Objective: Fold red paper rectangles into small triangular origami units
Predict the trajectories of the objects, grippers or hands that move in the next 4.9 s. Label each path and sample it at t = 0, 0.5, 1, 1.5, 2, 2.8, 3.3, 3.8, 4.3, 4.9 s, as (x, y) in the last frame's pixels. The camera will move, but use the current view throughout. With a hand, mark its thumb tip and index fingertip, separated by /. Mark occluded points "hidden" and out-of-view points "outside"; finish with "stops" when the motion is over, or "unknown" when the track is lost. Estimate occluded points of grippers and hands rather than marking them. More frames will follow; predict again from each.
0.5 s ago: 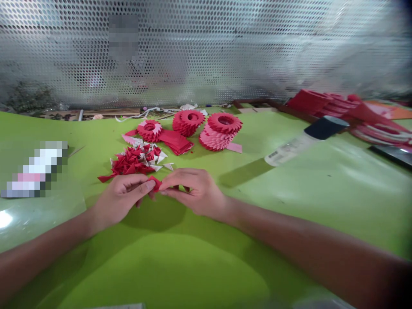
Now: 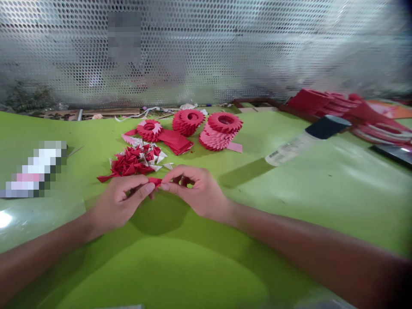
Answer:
small folded red paper unit: (155, 183) (153, 183) (154, 187) (156, 187) (156, 193) (156, 196) (156, 196) (159, 190) (156, 198) (158, 195)
left hand: (154, 185)/(153, 199) (158, 189)/(151, 201) (157, 191)/(154, 204) (157, 191)/(153, 203) (158, 194)/(151, 209) (160, 196)/(150, 211) (157, 195)/(147, 213) (158, 194)/(149, 210) (161, 205)/(153, 215) (157, 198)/(149, 210)
right hand: (159, 186)/(159, 185) (160, 184)/(160, 177) (159, 190)/(163, 200) (163, 189)/(170, 202) (156, 196)/(166, 206) (154, 197)/(163, 207) (153, 196)/(162, 206) (154, 193)/(165, 203) (157, 199)/(168, 211) (158, 199)/(167, 206)

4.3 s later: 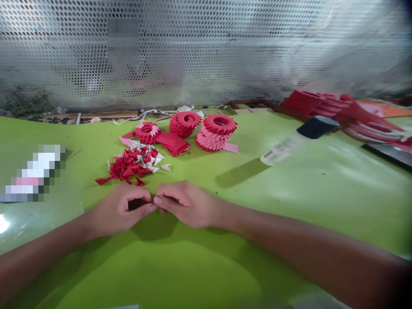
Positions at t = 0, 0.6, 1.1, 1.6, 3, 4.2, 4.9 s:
small folded red paper unit: (153, 199) (155, 196) (157, 191) (154, 194) hidden hidden hidden
left hand: (158, 205)/(151, 216) (154, 199)/(146, 211) (150, 197)/(149, 199) (146, 196)/(144, 210) (147, 183)/(152, 177) (151, 186)/(156, 185) (151, 188)/(156, 187)
right hand: (154, 200)/(164, 212) (155, 200)/(164, 207) (156, 195)/(165, 204) (158, 198)/(163, 206) (165, 171)/(175, 184) (165, 139)/(167, 141) (169, 137)/(166, 140)

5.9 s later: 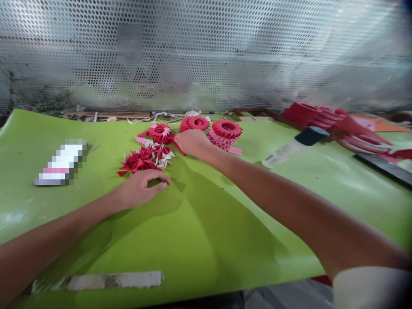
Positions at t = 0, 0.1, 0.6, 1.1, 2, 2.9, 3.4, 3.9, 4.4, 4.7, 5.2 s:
red paper rectangle: hidden hidden hidden hidden (190, 132) (197, 148) (202, 164) (198, 172) (197, 172) (196, 173) (197, 169)
left hand: (168, 183)/(169, 184) (167, 183)/(169, 185) (168, 184)/(169, 184) (168, 183)/(169, 185) (168, 184)/(169, 185) (167, 184)/(169, 185) (131, 144)/(131, 139) unknown
right hand: (179, 141)/(180, 145) (182, 142)/(180, 145) (181, 139)/(172, 138) (176, 142)/(179, 145) (194, 127)/(195, 131) (198, 143)/(200, 149) (192, 147)/(201, 161) (189, 155)/(194, 160) (188, 155)/(192, 159) (189, 156)/(192, 159) (195, 151)/(198, 153)

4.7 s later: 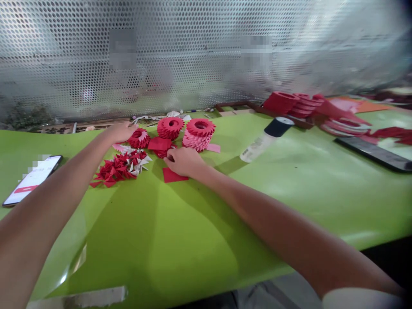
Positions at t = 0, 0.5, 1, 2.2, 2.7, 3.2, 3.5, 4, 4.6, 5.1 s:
red paper rectangle: (175, 174) (177, 169) (175, 166) (181, 168) (181, 167) (179, 167) (178, 167) (178, 167) (181, 161) (179, 189)
left hand: (139, 124)/(131, 123) (156, 150)/(159, 135) (151, 142)/(151, 143) (159, 152)/(158, 145) (160, 150)/(156, 152) (150, 145)/(152, 135) (143, 142)/(134, 137) (145, 146)/(138, 146) (140, 138)/(137, 130) (158, 206)/(158, 207)
right hand: (166, 158)/(171, 160) (172, 152)/(177, 153) (171, 150)/(175, 149) (178, 152)/(179, 155) (178, 152)/(180, 157) (176, 148)/(178, 149) (175, 150)/(176, 148) (174, 151)/(176, 149) (176, 143)/(180, 150) (159, 172)/(173, 180)

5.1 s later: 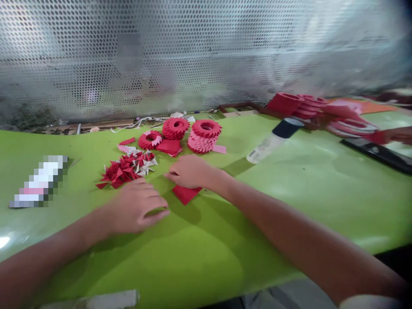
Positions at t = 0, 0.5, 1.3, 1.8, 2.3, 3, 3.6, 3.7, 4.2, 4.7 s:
red paper rectangle: (187, 191) (189, 190) (187, 189) (129, 267) (130, 236) (179, 187) (160, 184) (161, 184) (155, 183) (150, 179)
clear plastic sheet: (39, 253) (39, 253) (77, 244) (95, 239) (54, 255) (41, 232) stops
left hand: (168, 209)/(167, 210) (106, 169)/(110, 171) (141, 159)/(143, 184) unknown
right hand: (166, 174)/(180, 182) (165, 173)/(178, 180) (165, 175)/(178, 181) (98, 241)/(120, 246) (96, 213)/(113, 219) (162, 162)/(166, 171) (157, 172)/(165, 184) (158, 173)/(164, 184) (158, 178)/(160, 187) (152, 185)/(151, 181)

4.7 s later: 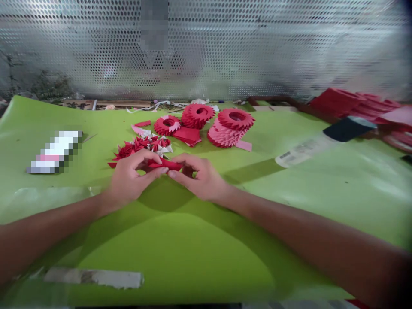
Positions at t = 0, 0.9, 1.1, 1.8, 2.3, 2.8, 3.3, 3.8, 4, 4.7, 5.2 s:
red paper rectangle: (165, 166) (169, 164) (168, 165) (165, 168) (166, 170) (167, 170) (168, 168) (168, 169) (169, 172) (167, 175) (165, 175)
left hand: (167, 169)/(162, 165) (167, 166)/(164, 164) (164, 164)/(160, 161) (170, 171)/(165, 157) (167, 168)/(166, 163) (168, 169)/(168, 165) (165, 165)/(166, 163) (165, 166)/(165, 165) (168, 171)/(167, 170) (163, 172)/(166, 173) (159, 171)/(164, 166)
right hand: (167, 172)/(165, 168) (176, 164)/(169, 159) (176, 163)/(169, 158) (168, 170)/(167, 171) (170, 168)/(168, 172) (171, 166)/(173, 176) (172, 168)/(167, 163) (172, 167)/(165, 164) (173, 169)/(167, 168) (173, 173)/(168, 172) (176, 175)/(165, 176)

